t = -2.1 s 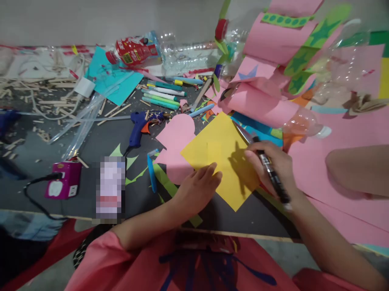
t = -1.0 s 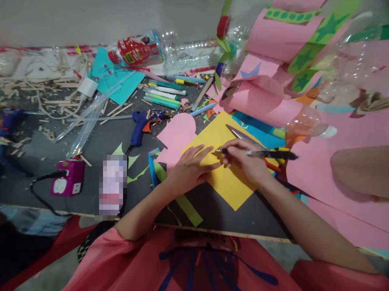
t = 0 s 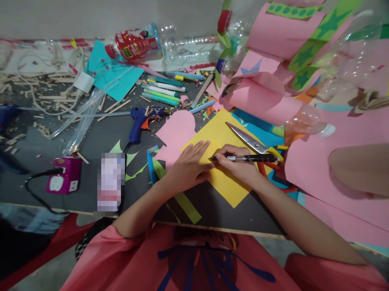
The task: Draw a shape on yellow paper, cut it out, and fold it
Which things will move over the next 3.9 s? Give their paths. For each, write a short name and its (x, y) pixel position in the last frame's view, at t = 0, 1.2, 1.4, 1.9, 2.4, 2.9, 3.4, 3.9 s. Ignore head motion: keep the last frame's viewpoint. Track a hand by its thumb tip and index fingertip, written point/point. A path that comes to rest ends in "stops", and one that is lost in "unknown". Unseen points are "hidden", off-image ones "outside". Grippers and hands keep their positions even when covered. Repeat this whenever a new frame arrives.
black marker pen: (246, 158) (249, 160) (252, 159) (253, 160) (256, 159) (258, 157) (259, 156) (262, 154)
left hand: (207, 174)/(212, 168) (207, 174)/(213, 168) (207, 174)/(215, 167) (207, 174)/(216, 166) (206, 173)/(218, 165) (206, 173)/(220, 163) (206, 172)/(221, 163) (206, 172)/(217, 165)
right hand: (215, 156)/(218, 162) (219, 153)/(221, 162) (223, 152)/(225, 161) (223, 152)/(225, 161) (228, 150)/(230, 159) (229, 149)/(232, 159) (231, 150)/(235, 159) (233, 150)/(237, 159)

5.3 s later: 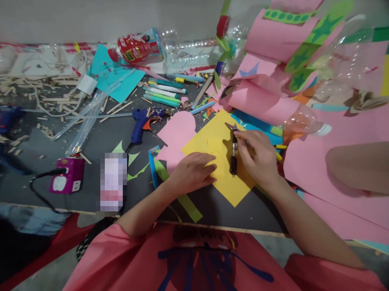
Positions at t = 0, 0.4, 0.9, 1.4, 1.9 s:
small folded yellow paper: (215, 150) (215, 152) (211, 152) (210, 154) (200, 145)
scissors with red and yellow handles: (275, 154) (275, 154) (275, 154) (275, 154) (261, 149)
left hand: (216, 177)/(213, 170) (218, 179)/(214, 169) (221, 178)/(219, 165) (212, 161)/(219, 160) (209, 155)/(207, 150)
right hand: (239, 142)/(230, 136) (237, 141)/(231, 140) (219, 142)/(220, 147) (219, 139)/(221, 137) (271, 162)/(263, 145)

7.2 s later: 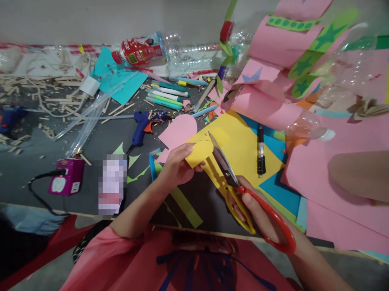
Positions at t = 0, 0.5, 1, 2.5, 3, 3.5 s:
scissors with red and yellow handles: hidden (226, 186) (228, 185) (235, 187) (236, 189) (237, 191)
left hand: (195, 148)/(197, 148) (202, 156)/(205, 157) (202, 155)/(200, 149) (200, 154)/(199, 142) (197, 151)/(194, 137) (195, 150)/(191, 135)

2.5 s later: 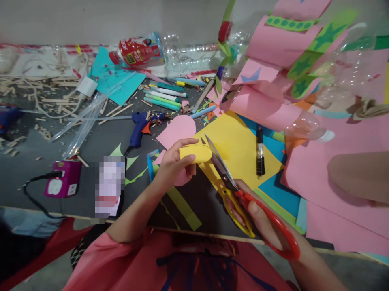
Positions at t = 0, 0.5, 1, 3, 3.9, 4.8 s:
small folded yellow paper: (196, 153) (195, 151) (194, 150) (191, 142) (183, 142) (203, 161)
scissors with red and yellow handles: (234, 189) (235, 192) (236, 194) (255, 172) (238, 140) (242, 146)
left hand: (198, 155)/(198, 143) (195, 152)/(192, 139) (193, 151)/(189, 137) (191, 143)/(188, 144) (179, 133)/(174, 137) (205, 153)/(196, 145)

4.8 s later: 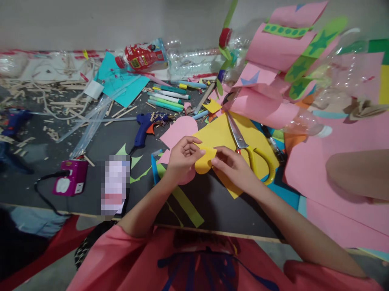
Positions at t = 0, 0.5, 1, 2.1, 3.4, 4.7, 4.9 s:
small folded yellow paper: (205, 159) (214, 163) (214, 164) (216, 163) (216, 159) (216, 165) (216, 165)
left hand: (207, 152)/(199, 145) (215, 154)/(209, 145) (211, 153)/(211, 148) (213, 155)/(210, 151) (214, 160)/(218, 153) (217, 161)/(219, 164) (217, 161)/(219, 163)
right hand: (208, 159)/(208, 156) (219, 161)/(221, 147) (219, 162)/(219, 150) (221, 161)/(223, 149) (218, 159)/(219, 153) (220, 158)/(217, 160) (220, 159)/(217, 162)

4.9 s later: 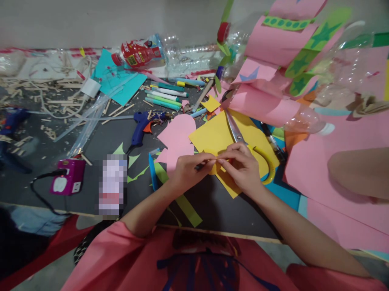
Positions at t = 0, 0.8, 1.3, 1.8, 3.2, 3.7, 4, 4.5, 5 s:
small folded yellow paper: (214, 164) (213, 164) (211, 161) (213, 165) (212, 166) (213, 165) (211, 161) (216, 159) (208, 148)
left hand: (215, 160)/(217, 162) (214, 157)/(214, 159) (209, 152)/(210, 153) (210, 156)/(210, 145) (215, 158)/(213, 162) (207, 154)/(207, 159) (204, 149)/(204, 154) (210, 157)/(214, 150) (206, 149)/(199, 139)
right hand: (219, 158)/(216, 161) (220, 158)/(217, 161) (224, 155)/(226, 140) (217, 159)/(215, 158) (218, 158)/(218, 162) (226, 152)/(219, 156) (214, 162)/(217, 164) (220, 155)/(224, 162) (217, 160)/(223, 162)

